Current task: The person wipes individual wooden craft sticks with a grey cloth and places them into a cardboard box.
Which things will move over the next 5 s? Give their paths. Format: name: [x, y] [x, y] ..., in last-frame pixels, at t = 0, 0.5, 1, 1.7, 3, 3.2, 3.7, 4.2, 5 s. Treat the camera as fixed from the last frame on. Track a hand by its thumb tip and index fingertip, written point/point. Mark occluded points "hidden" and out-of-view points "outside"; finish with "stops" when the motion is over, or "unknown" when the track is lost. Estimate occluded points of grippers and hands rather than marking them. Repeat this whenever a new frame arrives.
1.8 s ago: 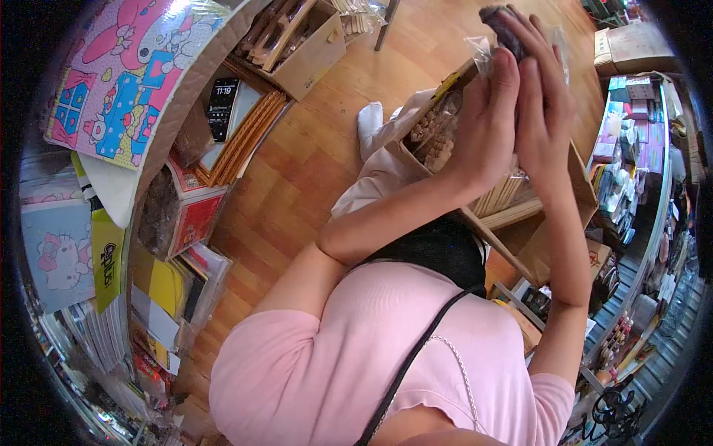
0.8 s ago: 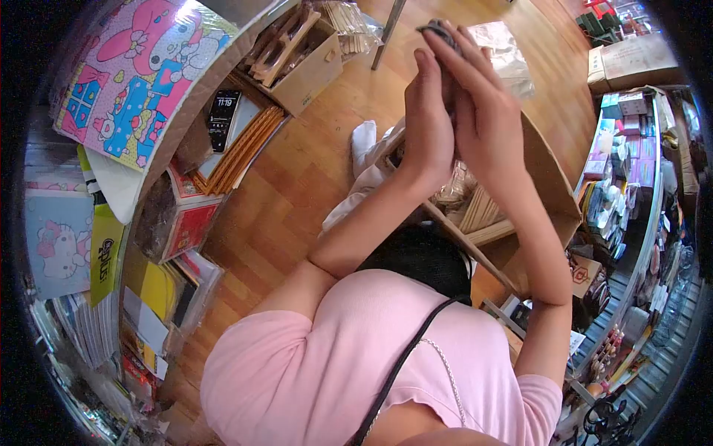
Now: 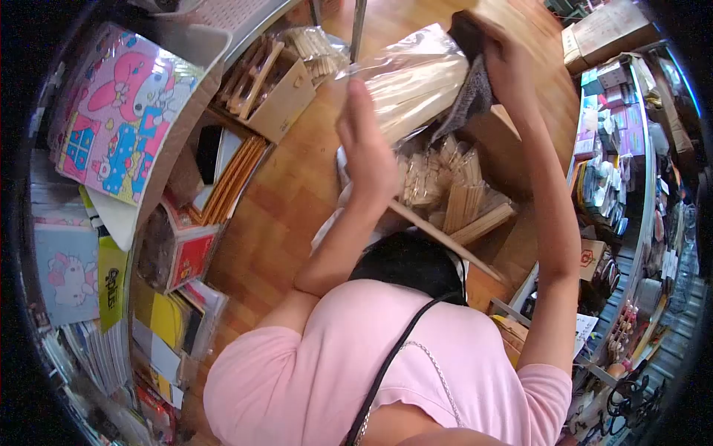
grey cloth: [470, 78] [456, 43] [468, 87] [486, 100] [532, 80] [484, 104] [507, 155] [538, 56] [508, 202]
clear pack of long wooden sticks: [410, 87] [475, 55] [441, 81] [448, 99] [410, 48] [499, 54] [497, 58] [511, 120] [488, 142]
left hand: [349, 83]/[386, 77] [391, 70]/[413, 65] [404, 73]/[423, 90] [443, 96]/[447, 108] [359, 59]/[363, 56] [431, 74]/[430, 62] [432, 74]/[418, 49] [433, 99]/[455, 79] [446, 198]/[490, 185]
right hand: [488, 38]/[473, 17] [423, 72]/[413, 50] [474, 15]/[470, 24] [490, 41]/[490, 65] [542, 38]/[544, 14] [482, 72]/[479, 33] [503, 98]/[516, 49] [540, 60]/[546, 36] [520, 104]/[486, 121]

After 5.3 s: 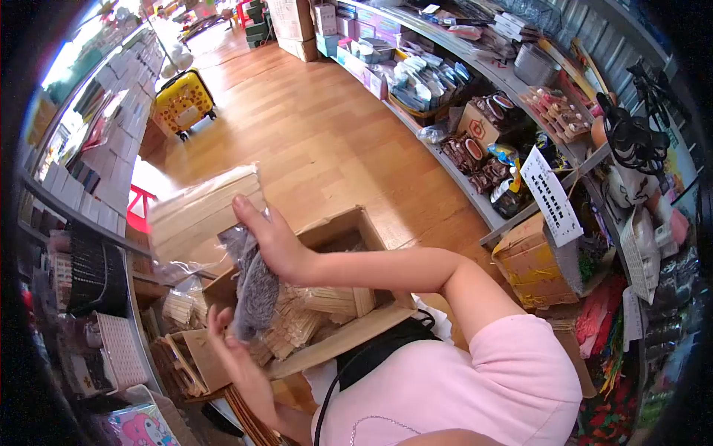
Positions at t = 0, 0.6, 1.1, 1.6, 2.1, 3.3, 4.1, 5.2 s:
grey cloth: [254, 284] [246, 296] [228, 258] [241, 248] [227, 271] [225, 246] [171, 277] [162, 301]
clear pack of long wooden sticks: [206, 221] [234, 188] [196, 260] [210, 222] [214, 212] [192, 261] [203, 284] [200, 335]
left hand: [231, 336]/[209, 312] [250, 307]/[228, 293] [247, 271]/[206, 242] [245, 260]/[213, 238] [239, 272]/[214, 269] [220, 252]/[197, 228] [183, 281]/[156, 258] [167, 312]/[149, 297]
right hand: [241, 196]/[225, 213] [265, 192]/[250, 190] [233, 253]/[213, 228] [234, 251]/[221, 224] [243, 235]/[220, 224] [234, 245]/[216, 264] [225, 259]/[206, 272] [215, 293]/[214, 298]

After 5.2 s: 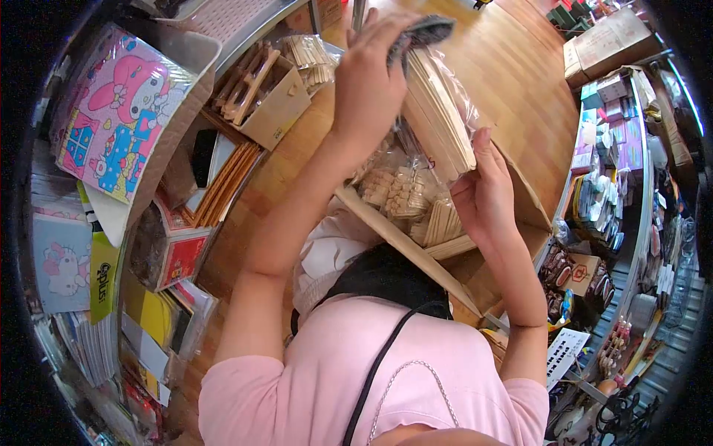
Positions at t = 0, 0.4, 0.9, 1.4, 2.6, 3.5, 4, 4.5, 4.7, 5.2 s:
grey cloth: [418, 36] [321, 74] [236, 203] [191, 201] [231, 186] [240, 181] [241, 180] [249, 176] [253, 175] [259, 169]
clear pack of long wooden sticks: [437, 114] [398, 121] [298, 167] [177, 177] [180, 169] stops
clear pack of long wooden sticks: hidden hidden hidden hidden hidden hidden hidden [459, 215] [409, 191] [450, 169]
bunch of bagged short wooden sticks: [410, 192] [410, 192] [410, 192] [410, 192] [392, 192] [410, 189] [438, 205] [494, 223] [478, 221] [472, 217]
left hand: [398, 46]/[416, 16] [318, 29]/[335, 41] [241, 151]/[251, 152] [168, 195]/[179, 189] [230, 170]/[225, 166] [241, 164]/[233, 159] [242, 165]/[234, 160] [250, 160]/[243, 155] [254, 159]/[246, 154] [260, 153]/[255, 147]
right hand: [493, 123]/[452, 110] [469, 118]/[425, 117] [426, 121]/[400, 118] [441, 134]/[420, 116] [399, 175]/[380, 151] [391, 199]/[373, 180] [454, 218]/[436, 183] [497, 242]/[486, 208] [489, 239]/[480, 210] [482, 174]/[477, 144]

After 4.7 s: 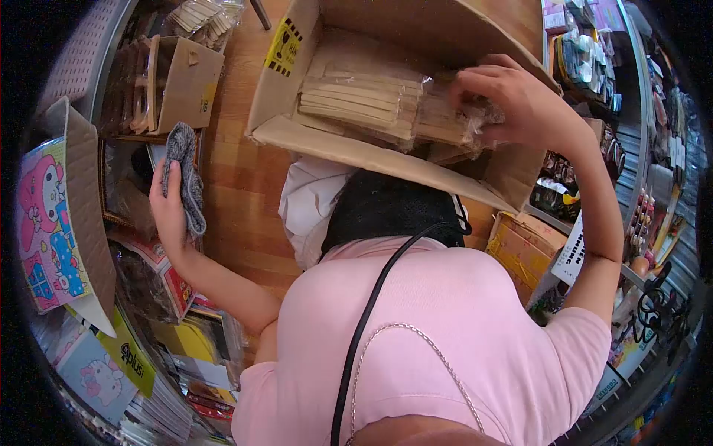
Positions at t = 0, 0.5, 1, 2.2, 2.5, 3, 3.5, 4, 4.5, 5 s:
grey cloth: [185, 174] [186, 166] [175, 162] [181, 157] [179, 162] [152, 164] outside outside outside outside
clear pack of long wooden sticks: [362, 103] [405, 57] [450, 22] hidden hidden outside outside outside outside outside
bunch of bagged short wooden sticks: [468, 115] [459, 114] [459, 114] [360, 79] [355, 82] [387, 103] stops
left hand: [174, 160]/[169, 157] [175, 153]/[172, 146] [162, 152]/[161, 143] [167, 146]/[164, 138] [166, 149]/[163, 143] [128, 155]/[134, 134] unknown
right hand: [489, 132]/[465, 98] [453, 52]/[431, 12] [465, 44]/[453, 16] [408, 95]/[362, 65] [401, 77]/[357, 69] outside outside outside outside outside

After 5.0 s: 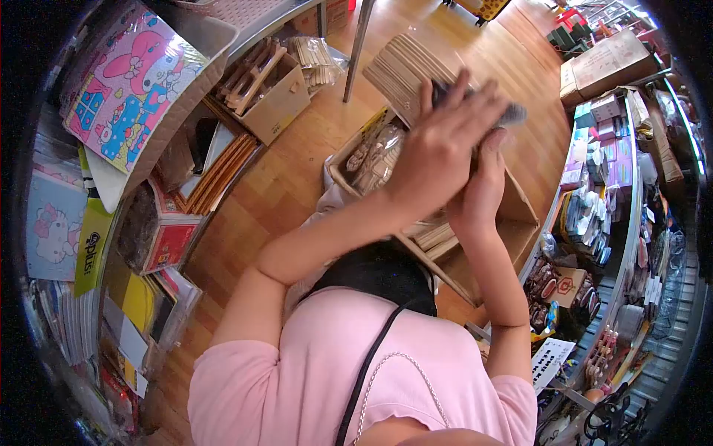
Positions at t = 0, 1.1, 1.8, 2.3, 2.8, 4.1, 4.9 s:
grey cloth: [490, 109] [501, 102] [485, 68] [355, 123] [368, 141] [431, 33] [470, 106]
clear pack of long wooden sticks: [414, 78] [425, 75] [464, 92] [432, 92] [425, 97] [445, 117] [428, 79]
left hand: [479, 132]/[499, 98] [487, 126]/[509, 89] [450, 79]/[476, 43] [380, 56]/[385, 55] [396, 58]/[392, 55] [426, 53]/[436, 22] [476, 134]/[499, 102]
right hand: [507, 129]/[478, 116] [504, 129]/[474, 112] [506, 122]/[481, 105] [455, 154]/[443, 122] [491, 128]/[460, 106] [484, 140]/[461, 143] [500, 127]/[475, 107]

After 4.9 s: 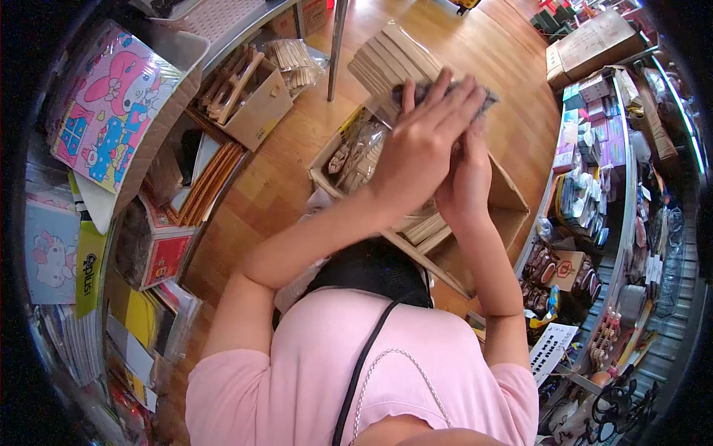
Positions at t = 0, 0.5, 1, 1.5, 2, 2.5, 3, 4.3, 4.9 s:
grey cloth: [446, 96] [431, 106] [431, 114] [418, 112] [325, 46] [233, 232] [184, 194] [249, 169] [252, 166]
clear pack of long wooden sticks: [401, 72] [394, 78] [401, 85] [395, 87] [368, 127] [272, 191] [163, 175] [176, 158] [176, 158]
small bag of wooden spoons: [346, 151] [346, 151] [346, 151] [346, 151] [346, 151] [346, 151] [346, 151] [350, 159] [377, 143]
left hand: [455, 125]/[476, 89] [451, 138]/[475, 104] [453, 139]/[475, 107] [438, 132]/[459, 104] [319, 36]/[319, 32] [262, 182]/[269, 179] [166, 183]/[182, 178] [245, 146]/[252, 147] [249, 143]/[256, 143]
right hand: [479, 114]/[453, 97] [477, 115]/[453, 109] [487, 120]/[454, 100] [470, 123]/[440, 108] [448, 147]/[418, 135] [350, 168]/[337, 166] [383, 139]/[368, 125] [367, 164]/[356, 132] [387, 207]/[366, 174]

